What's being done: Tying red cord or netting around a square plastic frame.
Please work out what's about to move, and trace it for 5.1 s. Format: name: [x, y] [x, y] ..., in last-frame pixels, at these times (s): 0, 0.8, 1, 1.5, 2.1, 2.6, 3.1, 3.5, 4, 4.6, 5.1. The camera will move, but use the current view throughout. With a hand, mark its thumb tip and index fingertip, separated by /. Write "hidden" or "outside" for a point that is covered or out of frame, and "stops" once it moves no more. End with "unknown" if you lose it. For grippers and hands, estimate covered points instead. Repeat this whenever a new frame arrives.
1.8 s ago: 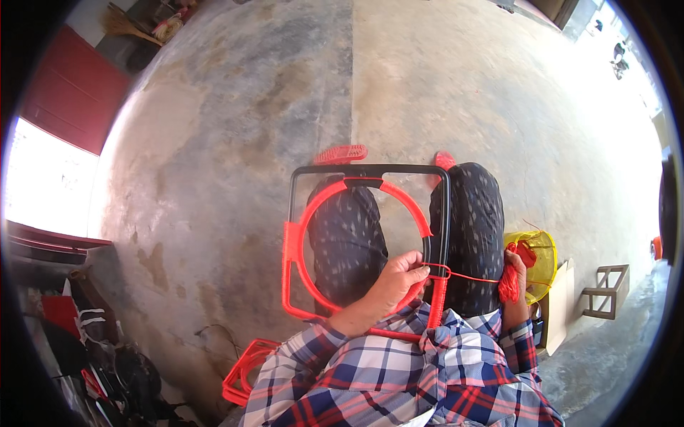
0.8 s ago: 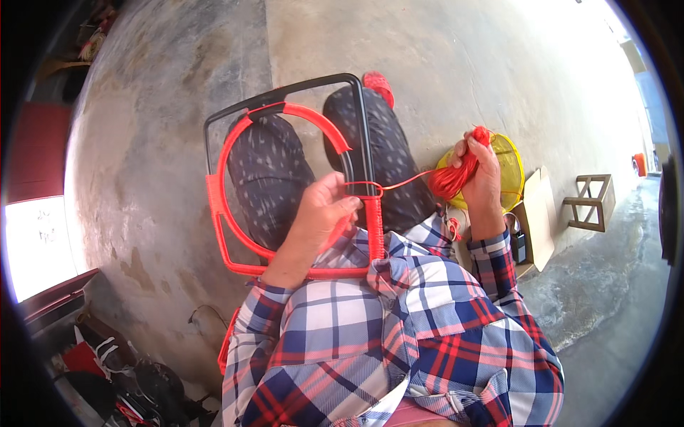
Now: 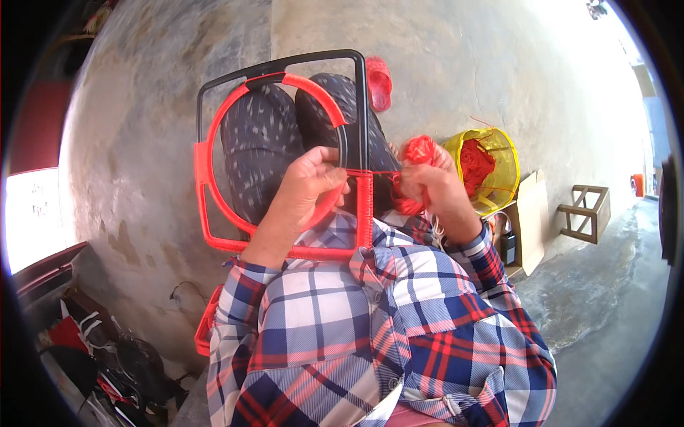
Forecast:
bundle of red cord: [415, 174] [377, 187] [373, 182] [325, 159] [319, 149] [402, 168] [473, 148] [434, 164] [431, 184] [426, 200] [440, 186]
left hand: [343, 165]/[343, 162] [305, 134]/[340, 140] [325, 144]/[344, 152] [316, 150]/[315, 150] [313, 146]/[318, 135] [311, 146]/[315, 137] [326, 158]/[342, 141] [323, 160]/[337, 153] [323, 165]/[340, 162] [325, 165]/[332, 164] [322, 166]/[338, 159]
right hand: [407, 175]/[403, 160] [377, 199]/[367, 174] [362, 175]/[361, 126] [356, 141]/[346, 116] [339, 164]/[325, 131] [413, 164]/[417, 160] [479, 121]/[469, 115] [417, 155]/[417, 160] [440, 160]/[442, 173] [422, 186]/[427, 193] [438, 161]/[438, 170]

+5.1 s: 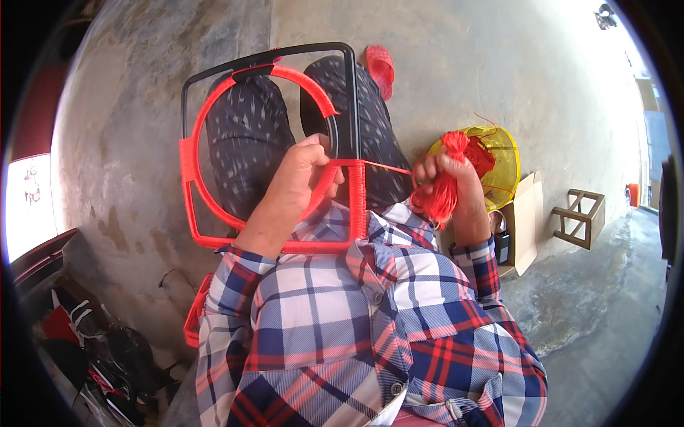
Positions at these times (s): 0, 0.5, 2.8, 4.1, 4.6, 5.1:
bundle of red cord: [444, 184] [321, 144] [381, 182] [412, 165] [445, 185] [337, 133]
left hand: [322, 155]/[339, 149] [310, 134]/[316, 118] [317, 133]/[342, 130] [316, 139]/[340, 133] [320, 154]/[327, 153] [308, 133]/[311, 111]
right hand: [443, 157]/[442, 166] [338, 146]/[323, 121] [367, 167]/[362, 125] [394, 156]/[389, 153] [434, 170]/[440, 179] [352, 139]/[341, 118]

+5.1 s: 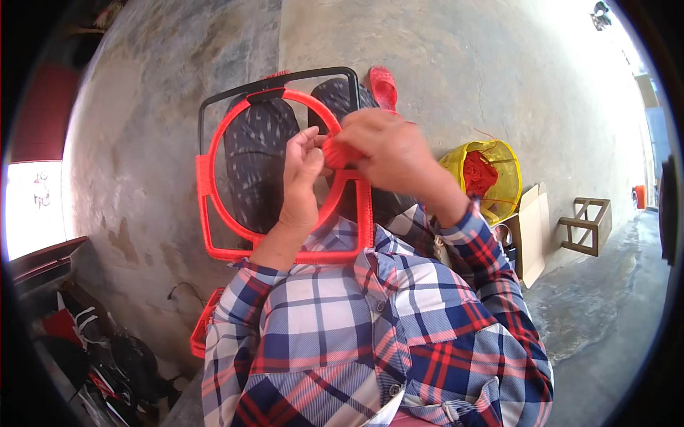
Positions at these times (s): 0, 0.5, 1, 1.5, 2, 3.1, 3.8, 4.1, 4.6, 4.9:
bundle of red cord: [341, 152] [317, 141] [526, 168] [410, 171] [542, 164] [372, 161] [390, 175] [411, 174] [436, 176] [479, 176]
left hand: [315, 151]/[317, 131] [336, 171]/[344, 151] [334, 161]/[341, 146] [343, 174]/[340, 169] [321, 150]/[341, 153] [311, 154]/[317, 149] [330, 164]/[350, 152] [328, 166]/[336, 165] [324, 162]/[337, 160] [323, 167]/[342, 165]
right hand: [356, 157]/[345, 137] [364, 175]/[364, 159] [545, 144]/[539, 144] [402, 162]/[398, 139] [558, 149]/[552, 144] [393, 161]/[392, 154] [373, 174]/[372, 168] [396, 168]/[402, 172] [428, 157]/[428, 156] [491, 141]/[486, 144]

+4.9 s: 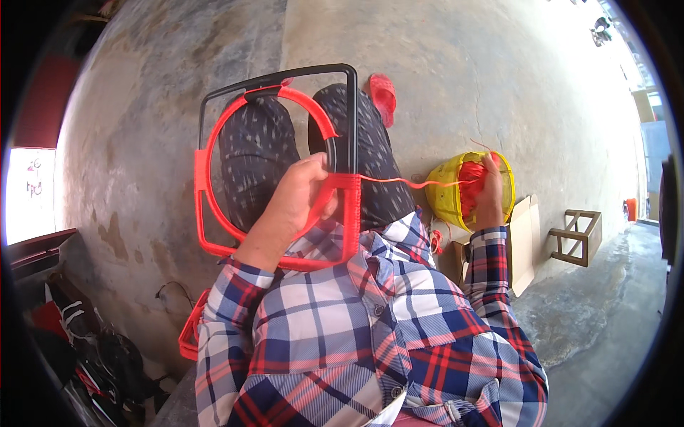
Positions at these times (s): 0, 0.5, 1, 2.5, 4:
bundle of red cord: [473, 186] [353, 155] [333, 128] [317, 126] [408, 177]
left hand: [322, 170]/[341, 169] [313, 166]/[319, 148] [325, 178]/[331, 155] [324, 159]/[329, 147] [340, 174]/[335, 164]
right hand: [487, 151]/[482, 154] [353, 156]/[343, 131] unknown

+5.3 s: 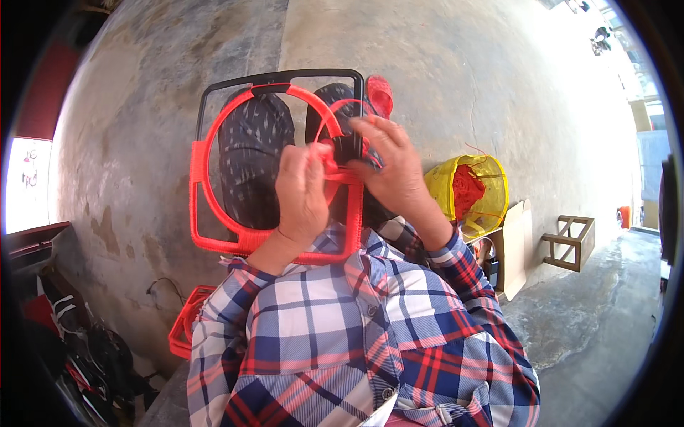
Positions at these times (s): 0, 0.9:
bundle of red cord: [329, 163] [397, 175]
left hand: [317, 157]/[324, 151] [324, 162]/[345, 154]
right hand: [357, 160]/[354, 127] [377, 173]/[379, 174]

